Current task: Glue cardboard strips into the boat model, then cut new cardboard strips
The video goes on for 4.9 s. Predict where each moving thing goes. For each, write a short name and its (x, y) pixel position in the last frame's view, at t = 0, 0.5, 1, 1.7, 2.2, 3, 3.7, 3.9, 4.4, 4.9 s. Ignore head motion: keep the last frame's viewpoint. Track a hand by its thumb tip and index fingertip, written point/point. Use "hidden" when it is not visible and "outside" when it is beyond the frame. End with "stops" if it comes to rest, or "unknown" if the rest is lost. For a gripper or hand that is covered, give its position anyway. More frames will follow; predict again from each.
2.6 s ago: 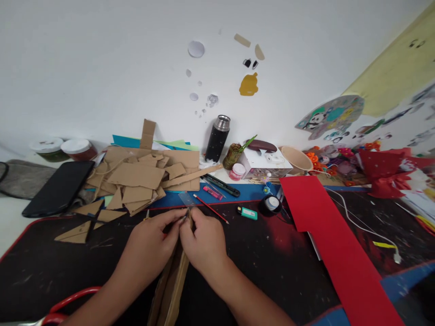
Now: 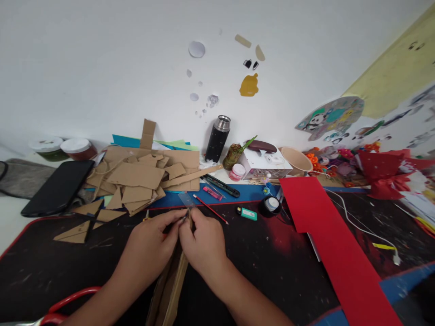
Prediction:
cardboard boat model: (170, 279) (169, 278) (169, 276) (167, 281) (168, 282) (170, 271) (176, 258) (178, 258) (161, 259) (154, 262)
left hand: (180, 221)/(191, 217) (181, 219)/(192, 215) (180, 218)/(191, 213) (179, 219)/(191, 212) (178, 217)/(186, 199) (185, 227)/(188, 216) (185, 214)/(179, 210) (186, 215)/(181, 211) (182, 212)/(181, 215) (185, 219)/(189, 222)
right hand: (186, 222)/(184, 226) (186, 221)/(184, 227) (185, 219)/(183, 226) (185, 220)/(183, 228) (185, 219)/(187, 228) (192, 208)/(197, 222) (188, 205)/(189, 218) (188, 205)/(189, 218) (178, 214)/(186, 223) (200, 194)/(198, 205)

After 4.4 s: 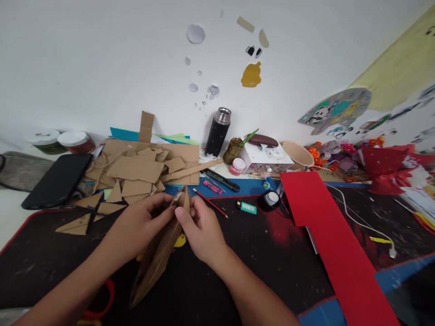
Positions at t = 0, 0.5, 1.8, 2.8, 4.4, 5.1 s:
cardboard boat model: (160, 251) (154, 254) (181, 218) (148, 250) (152, 257) (154, 254)
left hand: (181, 206)/(180, 209) (184, 212)/(188, 215) (175, 215)/(180, 205) (180, 219)/(187, 218) (188, 237)/(191, 230) unknown
right hand: (177, 208)/(185, 217) (199, 188)/(197, 199) (195, 192)/(202, 207) (199, 189)/(198, 200) (195, 197)/(196, 208) (198, 193)/(194, 205)

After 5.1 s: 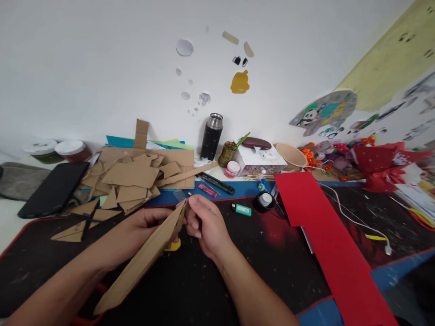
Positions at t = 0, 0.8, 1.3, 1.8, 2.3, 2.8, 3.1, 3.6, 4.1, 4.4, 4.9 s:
cardboard boat model: (145, 256) (144, 253) (142, 254) (142, 254) (139, 255) (138, 255) (137, 254) (137, 254) (142, 253) (156, 240) (170, 218)
right hand: (189, 196)/(186, 208) (185, 200)/(183, 207) (184, 200)/(181, 207) (184, 201)/(182, 208) (182, 202)/(178, 208) (181, 201)/(177, 207) (180, 203)/(176, 207) (180, 202)/(177, 207) (180, 203)/(177, 208) (180, 202)/(178, 206) (186, 195)/(179, 200)

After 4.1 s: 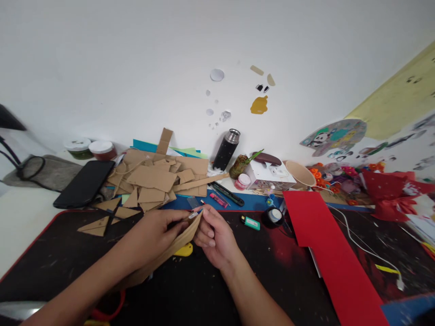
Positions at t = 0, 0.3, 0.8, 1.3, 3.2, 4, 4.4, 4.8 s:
cardboard boat model: (166, 253) (178, 242) (189, 223) (184, 215) (185, 234) (189, 222) stops
left hand: (189, 221)/(196, 230) (188, 221)/(195, 228) (182, 217)/(185, 219) (179, 211)/(182, 207) (197, 225)/(190, 220) unknown
right hand: (204, 209)/(198, 214) (204, 209)/(198, 212) (208, 203)/(199, 206) (206, 206)/(207, 218) (210, 209)/(200, 214) (196, 216)/(192, 219) (197, 214)/(191, 220) (194, 216)/(192, 216)

